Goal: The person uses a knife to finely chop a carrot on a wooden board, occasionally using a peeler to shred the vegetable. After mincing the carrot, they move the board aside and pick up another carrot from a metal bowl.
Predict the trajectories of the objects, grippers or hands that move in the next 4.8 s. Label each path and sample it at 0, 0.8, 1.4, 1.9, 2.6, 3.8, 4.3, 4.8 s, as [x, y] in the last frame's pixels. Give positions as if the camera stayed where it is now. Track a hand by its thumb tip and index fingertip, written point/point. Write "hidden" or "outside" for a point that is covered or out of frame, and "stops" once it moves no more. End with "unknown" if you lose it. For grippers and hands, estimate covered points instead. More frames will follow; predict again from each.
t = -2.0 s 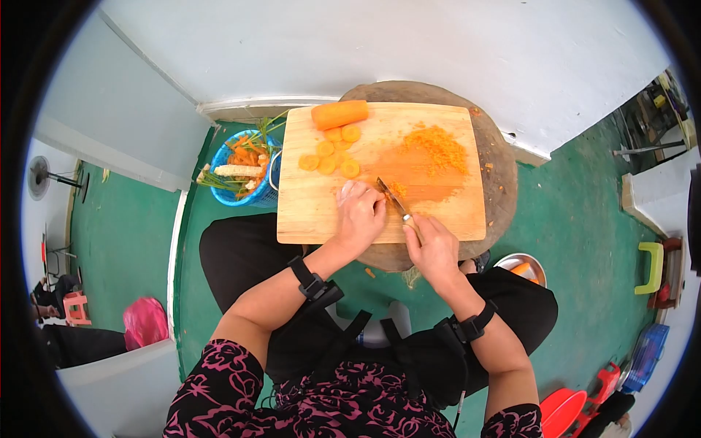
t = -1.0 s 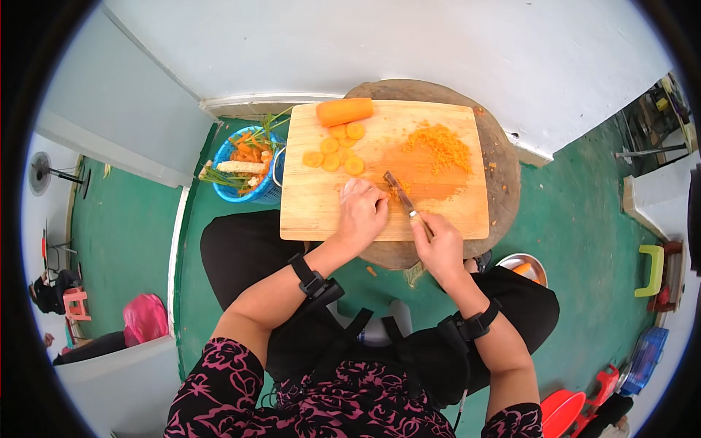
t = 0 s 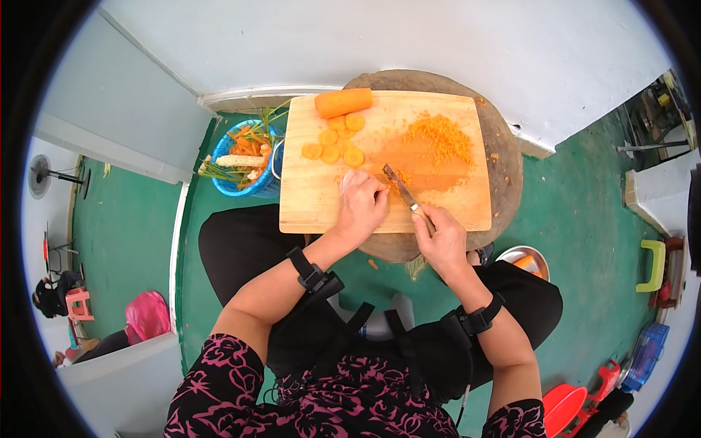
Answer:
left hand: [383, 190]/[380, 190] [382, 191]/[381, 189] [382, 191]/[381, 190] [381, 191]/[380, 191] [381, 192]/[379, 193] [369, 183]/[369, 181] [372, 182]/[377, 176] [374, 185]/[372, 183]

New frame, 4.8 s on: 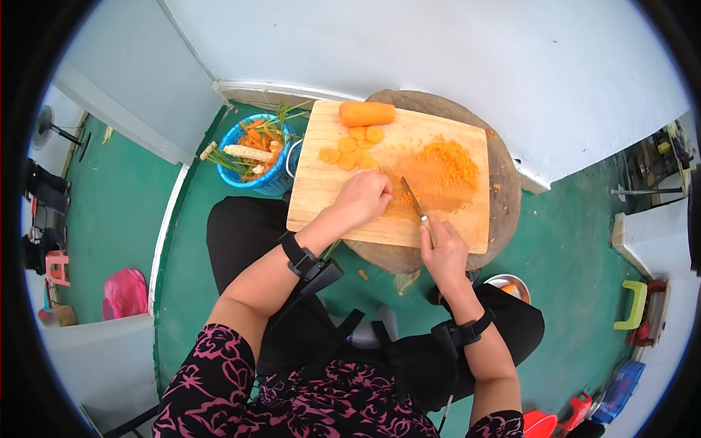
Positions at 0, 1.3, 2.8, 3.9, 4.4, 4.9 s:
small knife with wooden handle: [419, 211] [419, 207] [424, 206] [419, 209] [455, 186] [460, 188]
left hand: [386, 197]/[384, 195] [373, 182]/[379, 179] [370, 166]/[367, 164] [365, 167]/[361, 162] [363, 167]/[360, 162] [364, 171]/[367, 162]
right hand: [424, 228]/[431, 217] [424, 223]/[431, 212] [428, 223]/[435, 210] [428, 226]/[434, 213] [461, 202]/[466, 192] [465, 207]/[471, 196]

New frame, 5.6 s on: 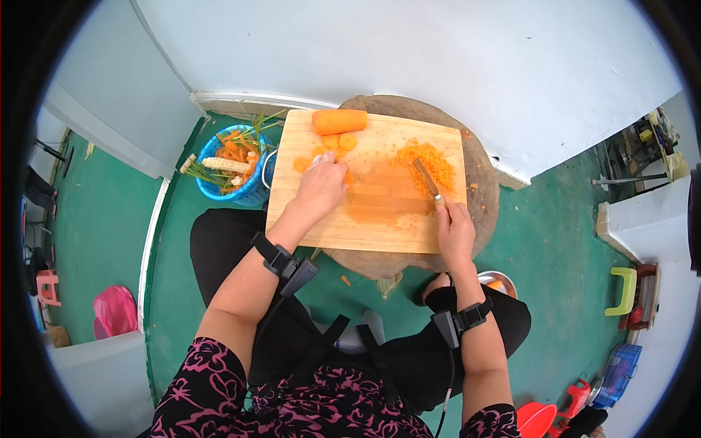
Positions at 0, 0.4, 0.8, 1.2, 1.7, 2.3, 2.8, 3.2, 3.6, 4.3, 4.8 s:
round carrot slice: [346, 177] [347, 177] [347, 178] [348, 178] [348, 178] [347, 179] [346, 180] [346, 180] [346, 179] [348, 180] [376, 205]
left hand: [342, 184]/[339, 176] [342, 185]/[341, 174] [344, 185]/[341, 174] [342, 186]/[343, 172] [343, 186]/[343, 172] [340, 187]/[341, 173] [339, 188]/[339, 177] [341, 184]/[341, 177] [340, 186]/[340, 177] [341, 179]/[343, 174] [367, 201]/[370, 193]

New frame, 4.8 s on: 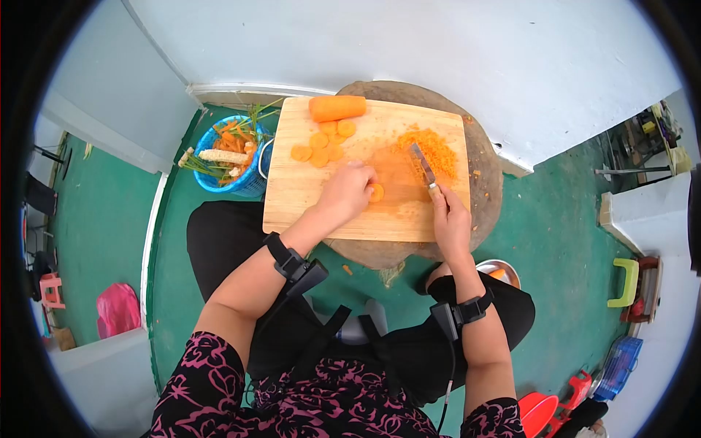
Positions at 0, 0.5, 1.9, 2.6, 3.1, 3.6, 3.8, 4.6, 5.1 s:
small knife with wooden handle: [429, 177] [444, 172] [476, 182] [409, 197] stops
round carrot slice: [376, 193] hidden [375, 197] [380, 192] [388, 186] stops
left hand: [366, 189]/[370, 181] [407, 186]/[440, 171] [427, 161]/[425, 155] [372, 206]/[377, 196] [380, 202]/[388, 191] stops
right hand: [436, 195]/[441, 184] [453, 186]/[445, 181] [482, 196]/[473, 191] [416, 212]/[422, 200] [417, 212]/[421, 199] [415, 215]/[421, 201] [415, 215]/[421, 200] [414, 214]/[419, 195] [414, 214]/[418, 195]

